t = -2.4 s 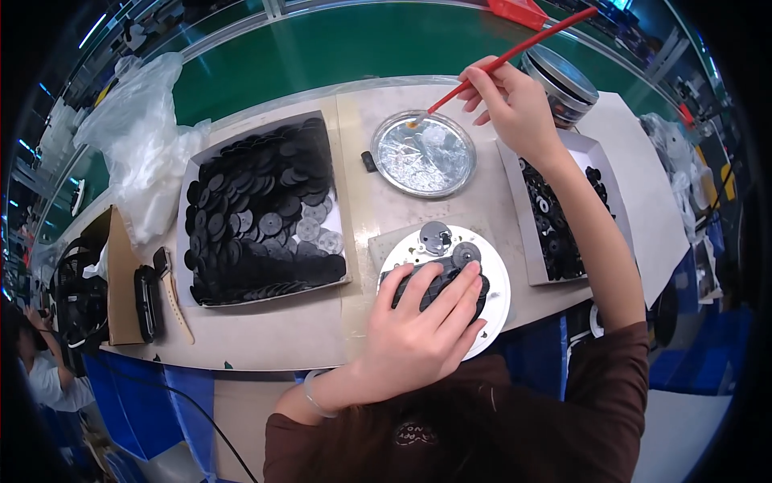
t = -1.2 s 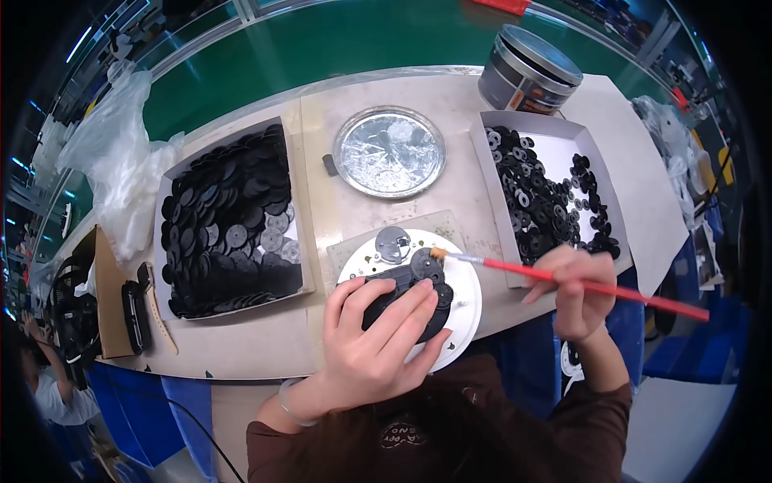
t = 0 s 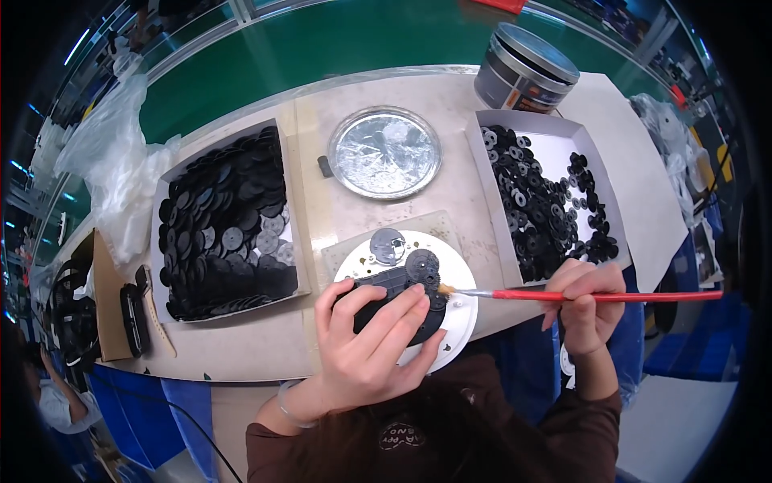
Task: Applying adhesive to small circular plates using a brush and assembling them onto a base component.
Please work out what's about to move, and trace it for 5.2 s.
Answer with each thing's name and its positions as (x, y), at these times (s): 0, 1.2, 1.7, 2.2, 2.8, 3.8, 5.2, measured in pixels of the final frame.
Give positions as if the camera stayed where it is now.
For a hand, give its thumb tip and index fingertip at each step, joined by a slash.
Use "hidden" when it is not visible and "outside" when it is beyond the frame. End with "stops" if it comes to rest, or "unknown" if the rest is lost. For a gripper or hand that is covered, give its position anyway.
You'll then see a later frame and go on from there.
red-handled brush: (581, 296) (470, 207) stops
round white base with black housing: (408, 298) (400, 133) (291, 61) (150, 123) stops
round white base with black housing: hidden hidden hidden hidden (588, 337) (413, 297) (411, 299)
left hand: (424, 332)/(423, 306) (359, 144)/(344, 123) (258, 72)/(244, 69) (187, 74)/(169, 99) (181, 240)/(179, 260) (446, 322)/(416, 306) (442, 329)/(428, 273)
right hand: (580, 299)/(574, 289) (627, 321)/(611, 305) (562, 346)/(556, 352) (580, 315)/(579, 311) (612, 324)/(607, 330) (484, 263)/(465, 246) (432, 250)/(446, 265)

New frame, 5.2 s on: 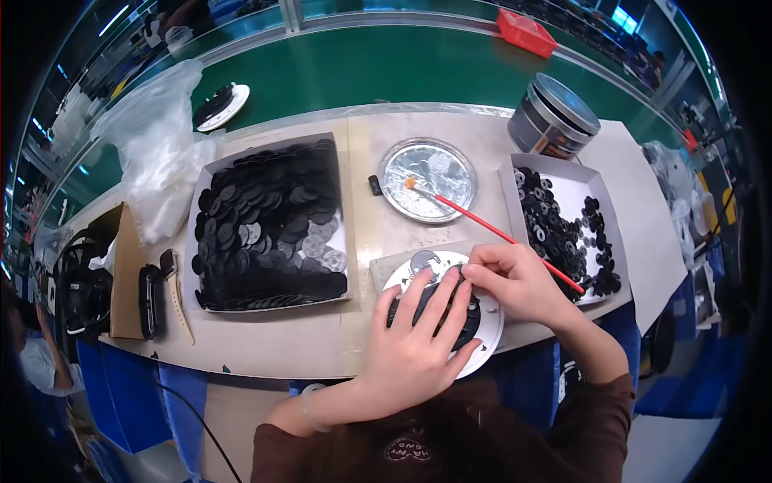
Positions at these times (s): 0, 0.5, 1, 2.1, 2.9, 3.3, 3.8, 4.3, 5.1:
small black gear: hidden hidden (586, 281) (475, 300) stops
small black ring disc: hidden hidden hidden hidden hidden (537, 233) (546, 224) (481, 276) (462, 300)
left hand: (467, 341)/(463, 289) (460, 339)/(458, 293) (455, 336)/(449, 294) (458, 339)/(453, 304) (452, 340)/(469, 303) unknown
right hand: (466, 270)/(475, 285) (598, 220)/(598, 232) (589, 285)/(590, 275) (478, 291)/(482, 291) (562, 200)/(568, 209) (536, 241)/(545, 235) (543, 228)/(537, 224) (486, 271)/(485, 274) (472, 296)/(499, 301)

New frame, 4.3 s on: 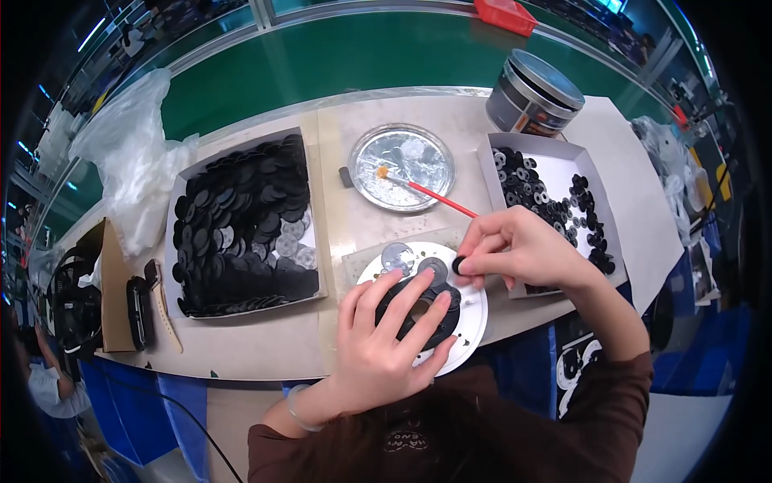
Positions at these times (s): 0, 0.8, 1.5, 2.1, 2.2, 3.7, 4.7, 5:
red-handled brush: (456, 206) (456, 206) (485, 202) (495, 120) (492, 145) (572, 324) (586, 299) (595, 284)
small black ring disc: (461, 266) (443, 292) hidden hidden hidden hidden hidden hidden
right hand: (465, 260)/(466, 263) (453, 287)/(482, 291) (563, 244)/(571, 223) (428, 132)/(430, 125) (437, 144)/(438, 136) (550, 325)/(552, 313) (581, 298)/(576, 295) (607, 280)/(597, 277)

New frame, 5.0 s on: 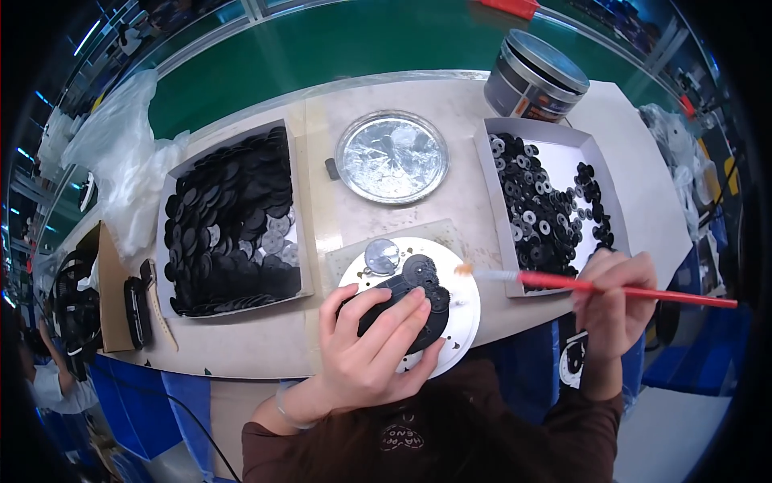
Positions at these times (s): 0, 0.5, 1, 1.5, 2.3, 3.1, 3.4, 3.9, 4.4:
red-handled brush: (597, 287) (467, 174) (465, 186) stops
round white base with black housing: (408, 307) (413, 300) (402, 169) (256, 66) (222, 85) stops
round white base with black housing: hidden hidden hidden (545, 382) (534, 375) (631, 351) (418, 315) (411, 299) (415, 302)
left hand: (425, 339)/(421, 308) (430, 336)/(422, 305) (390, 177)/(376, 157) (257, 69)/(247, 58) (236, 114)/(207, 151) (216, 257)/(236, 336) (346, 349)/(328, 321) (448, 336)/(422, 317) (454, 331)/(428, 317)
right hand: (610, 284)/(600, 280) (587, 180)/(565, 179) (627, 289)/(614, 291) (573, 378)/(567, 391) (552, 375)/(547, 381) (689, 305)/(671, 303) (490, 249)/(467, 244) (474, 263)/(439, 239) (287, 228)/(276, 219)

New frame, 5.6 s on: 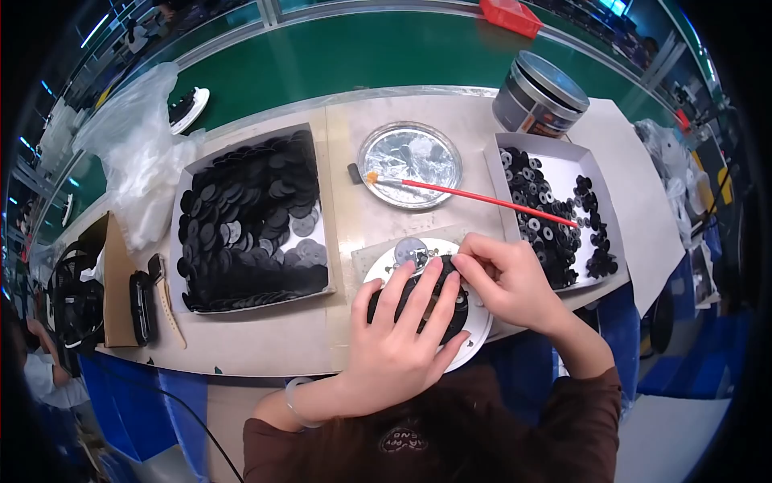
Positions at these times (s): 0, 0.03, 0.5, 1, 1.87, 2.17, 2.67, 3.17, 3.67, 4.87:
small black ring disc: hidden hidden hidden hidden hidden hidden hidden hidden (560, 189) (445, 285)
left hand: (455, 333)/(452, 281) (455, 333)/(451, 281) (449, 330)/(449, 280) (441, 325)/(443, 280) (454, 332)/(438, 289) (455, 329)/(437, 289) (454, 331)/(451, 292) (450, 330)/(445, 300) (449, 330)/(446, 301) (455, 331)/(451, 307)
right hand: (460, 259)/(467, 269) (459, 258)/(466, 268) (605, 204)/(597, 215) (583, 261)/(581, 247) (464, 274)/(469, 276) (462, 277)/(470, 279) (568, 198)/(569, 200) (544, 205)/(545, 194) (564, 182)/(565, 189) (448, 278)/(473, 290)

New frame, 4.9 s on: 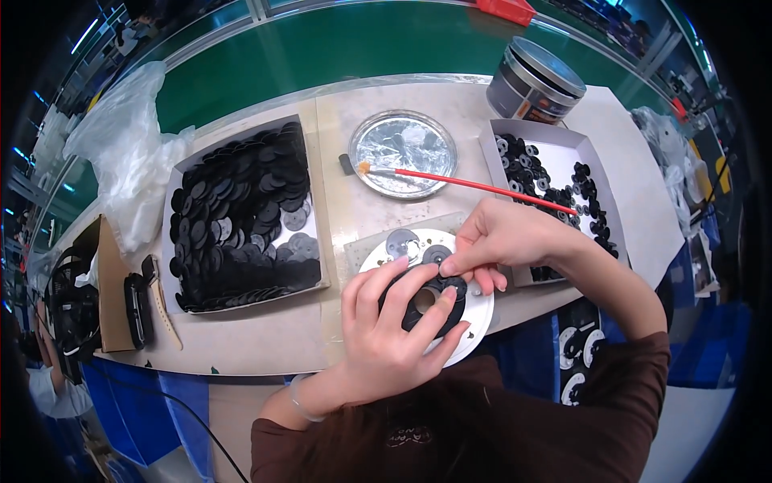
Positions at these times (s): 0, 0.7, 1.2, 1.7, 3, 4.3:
red-handled brush: (468, 184) (484, 148) (517, 148) (543, 156) (551, 140) (591, 279)
right hand: (444, 269)/(470, 280) (568, 150)/(568, 125) (450, 137)/(446, 130) (497, 157)/(494, 148) (507, 143)/(501, 142) (589, 269)/(584, 265)

